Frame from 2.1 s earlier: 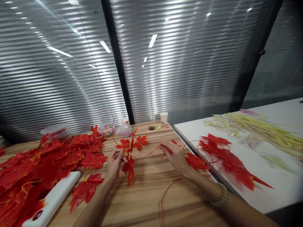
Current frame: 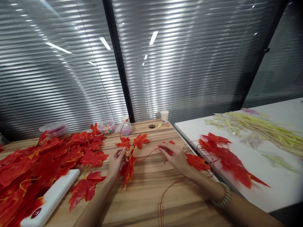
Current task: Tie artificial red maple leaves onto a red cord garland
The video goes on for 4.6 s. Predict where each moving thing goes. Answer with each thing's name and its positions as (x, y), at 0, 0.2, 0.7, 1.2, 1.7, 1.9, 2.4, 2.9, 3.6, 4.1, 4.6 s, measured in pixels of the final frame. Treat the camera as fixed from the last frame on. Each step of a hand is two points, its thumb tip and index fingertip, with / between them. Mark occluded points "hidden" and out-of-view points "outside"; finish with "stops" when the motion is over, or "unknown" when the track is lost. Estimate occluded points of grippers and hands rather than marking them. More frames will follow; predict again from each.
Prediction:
red maple leaf sprig with yellow stem: (129, 165) (129, 165) (129, 166) (131, 168) (132, 169) (133, 169) (134, 169) (135, 170) (136, 172) stops
left hand: (127, 149)/(126, 151) (127, 149)/(126, 151) (128, 150)/(127, 150) (131, 151)/(130, 152) (132, 152)/(132, 154) (133, 152)/(132, 154) (134, 153)/(134, 155) (136, 153)/(135, 156) (138, 154)/(137, 157) stops
right hand: (161, 149)/(158, 147) (161, 149)/(158, 148) (160, 150)/(157, 149) (160, 151)/(157, 150) (160, 152)/(156, 150) (160, 152)/(156, 150) (160, 152)/(156, 150) (159, 153)/(156, 151) (159, 154)/(155, 153) (158, 155)/(155, 154) (158, 155)/(155, 155)

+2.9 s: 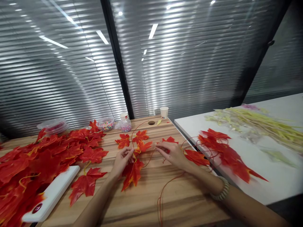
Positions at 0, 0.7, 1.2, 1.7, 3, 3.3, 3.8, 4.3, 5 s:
red maple leaf sprig with yellow stem: (134, 166) (136, 168) (136, 169) (137, 169) (138, 171) (138, 172) (138, 171) (137, 169) (136, 168)
left hand: (135, 150)/(134, 152) (137, 151)/(136, 154) (138, 152)/(137, 154) (138, 153)/(138, 155) (140, 154)/(140, 157) (140, 155)/(140, 157) (138, 153)/(139, 155) (138, 152)/(138, 154) (137, 151)/(137, 153)
right hand: (159, 149)/(155, 147) (158, 150)/(154, 149) (158, 151)/(154, 150) (158, 152)/(154, 151) (157, 155)/(154, 154) stops

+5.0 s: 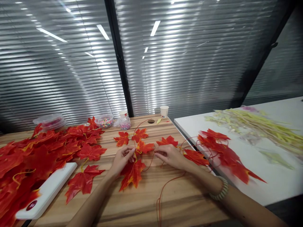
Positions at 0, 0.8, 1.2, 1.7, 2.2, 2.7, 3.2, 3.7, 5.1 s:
left hand: (136, 149)/(136, 152) (139, 152)/(138, 156) (139, 152)/(139, 156) (140, 153)/(140, 156) (140, 154)/(140, 157) stops

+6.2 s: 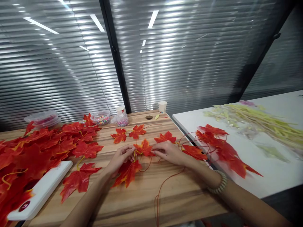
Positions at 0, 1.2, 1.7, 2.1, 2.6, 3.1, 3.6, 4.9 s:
red maple leaf sprig with yellow stem: (131, 165) (120, 160) (120, 161) (121, 161) (127, 164) (128, 167) stops
left hand: (135, 149)/(137, 152) (128, 142)/(126, 148) (128, 143)/(128, 148) (130, 144)/(129, 149) (134, 149)/(133, 154) stops

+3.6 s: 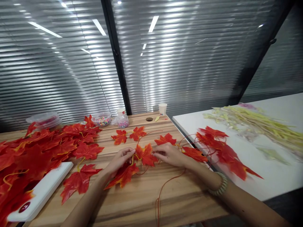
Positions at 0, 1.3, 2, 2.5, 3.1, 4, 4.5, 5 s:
red maple leaf sprig with yellow stem: (130, 168) (130, 168) (130, 170) (131, 171) (131, 170) (131, 171) (132, 173) (133, 173)

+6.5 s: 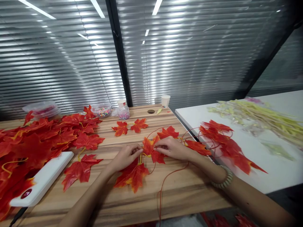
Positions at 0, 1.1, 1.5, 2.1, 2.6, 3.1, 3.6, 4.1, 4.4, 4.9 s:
red maple leaf sprig with yellow stem: (137, 168) (137, 169) (138, 169) (137, 169) (139, 167) (131, 153) (133, 155) (132, 157) (128, 156) (125, 155)
left hand: (143, 150)/(144, 154) (143, 150)/(144, 154) (143, 151)/(145, 154) (143, 151)/(145, 154) (143, 149)/(143, 154) (135, 140)/(134, 145) (136, 140)/(135, 145) (137, 142)/(135, 145) stops
right hand: (157, 149)/(155, 151) (158, 149)/(155, 151) (158, 149)/(154, 150) (157, 149)/(154, 150) (158, 145)/(154, 146) (159, 141)/(155, 142) stops

